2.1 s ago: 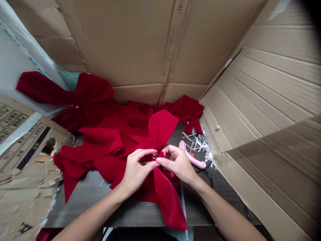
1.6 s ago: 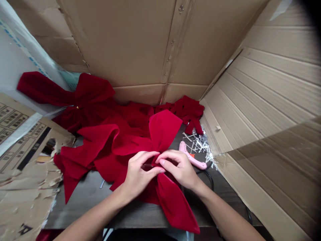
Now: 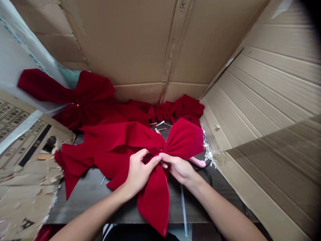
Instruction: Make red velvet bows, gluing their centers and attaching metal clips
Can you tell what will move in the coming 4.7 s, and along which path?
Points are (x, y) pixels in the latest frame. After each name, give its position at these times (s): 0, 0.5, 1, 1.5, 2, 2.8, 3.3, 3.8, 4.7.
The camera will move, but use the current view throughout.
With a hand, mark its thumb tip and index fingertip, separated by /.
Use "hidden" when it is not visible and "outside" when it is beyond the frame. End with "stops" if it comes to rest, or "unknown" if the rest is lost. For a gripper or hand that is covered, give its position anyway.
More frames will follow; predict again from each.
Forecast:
large red velvet bow: (160, 154) (160, 154) (160, 155) (162, 158) (163, 154) (154, 151) (154, 154) (155, 156) (154, 160)
left hand: (160, 156)/(158, 154) (159, 156)/(159, 154) (160, 158)/(157, 156) (156, 158)/(159, 158) (159, 158)/(161, 157) (156, 151)/(154, 149) (154, 150)/(147, 158) (156, 153)/(158, 155) (154, 164)/(154, 160)
right hand: (160, 154)/(163, 160) (161, 153)/(159, 156) (160, 156)/(162, 161) (163, 155)/(167, 158) (165, 148)/(162, 151) (156, 152)/(160, 157) (158, 155)/(160, 156) (164, 153)/(166, 157) (169, 154)/(169, 159)

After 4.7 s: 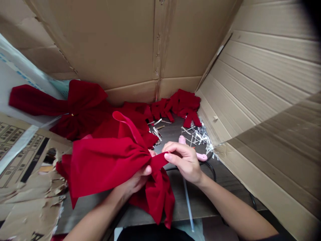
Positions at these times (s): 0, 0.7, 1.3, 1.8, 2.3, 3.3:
large red velvet bow: (151, 162) (153, 161) (154, 160) (154, 160) (157, 155) (154, 160)
left hand: (151, 166)/(152, 161) (157, 163)/(156, 167) (150, 161)/(151, 152) (146, 155)/(149, 149) (152, 155)/(154, 151) (153, 161)/(155, 155)
right hand: (165, 154)/(166, 159) (162, 148)/(166, 154) (159, 152)/(162, 156) (158, 158)/(162, 163) (163, 152)/(165, 158) (159, 164)/(161, 165)

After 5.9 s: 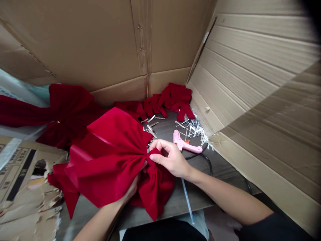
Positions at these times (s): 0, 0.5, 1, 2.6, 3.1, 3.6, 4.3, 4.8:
large red velvet bow: (147, 157) (148, 157) (147, 157) (148, 154) (148, 154) (148, 154) (145, 151) (144, 153)
right hand: (149, 156)/(160, 157) (151, 155)/(155, 159) (149, 150)/(156, 155) (150, 147)/(158, 152) (151, 148)/(159, 154) (152, 150)/(157, 156) (149, 149)/(154, 152) (147, 153)/(154, 154)

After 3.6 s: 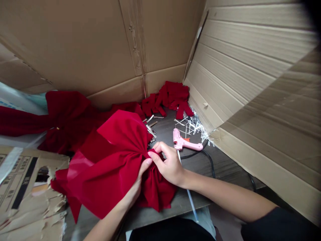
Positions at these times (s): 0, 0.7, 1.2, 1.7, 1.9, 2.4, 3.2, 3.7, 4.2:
large red velvet bow: (147, 155) (144, 153) (144, 155) (144, 156) (144, 156) (146, 159) (145, 158) (144, 160) (148, 169)
left hand: (148, 157)/(149, 151) (144, 154)/(149, 148) (143, 153)/(148, 149) (146, 156)/(144, 168) (146, 156)/(144, 169) (148, 158)/(147, 158) (146, 157)/(145, 154) (147, 163)/(145, 168) (146, 171)/(152, 161)
right hand: (151, 151)/(157, 157) (148, 150)/(154, 153) (146, 154)/(153, 155) (146, 156)/(151, 158) (147, 154)/(152, 160) (146, 157)/(153, 159) (149, 155)/(152, 158) (149, 157)/(152, 155) (150, 165)/(153, 161)

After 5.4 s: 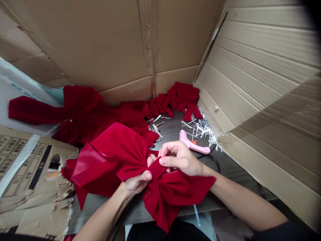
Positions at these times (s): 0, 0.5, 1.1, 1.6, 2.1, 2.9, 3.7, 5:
large red velvet bow: (154, 169) (155, 164) (152, 164) (152, 153) (152, 154) (152, 156) (151, 156) (149, 154)
left hand: (151, 173)/(149, 168) (150, 165)/(149, 157) (150, 167)/(151, 154) (152, 158)/(152, 152) (150, 153)/(147, 168) (152, 154)/(149, 166) (150, 154)/(153, 154) (149, 153)/(146, 147)
right hand: (158, 162)/(163, 161) (158, 156)/(163, 154) (151, 161)/(159, 159) (156, 150)/(162, 155) (154, 152)/(157, 152) (154, 154)/(158, 154) (156, 155)/(159, 159) (154, 156)/(153, 155)

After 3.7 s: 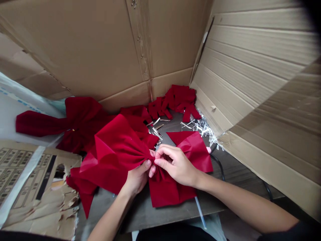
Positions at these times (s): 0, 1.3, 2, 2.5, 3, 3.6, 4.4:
large red velvet bow: (151, 161) (150, 159) (149, 158) (148, 159) (149, 155) (147, 153) (136, 161)
left hand: (150, 159)/(154, 158) (149, 158)/(146, 152) (150, 159)/(145, 155) (148, 159)/(145, 154) (148, 153)/(147, 149) (146, 154)/(147, 148) (133, 163)/(135, 157)
right hand: (156, 159)/(159, 163) (155, 161)/(153, 160) (153, 160)/(159, 161) (153, 163)/(152, 162) (150, 159)/(152, 156) (148, 156)/(153, 151) (150, 180)/(146, 155)

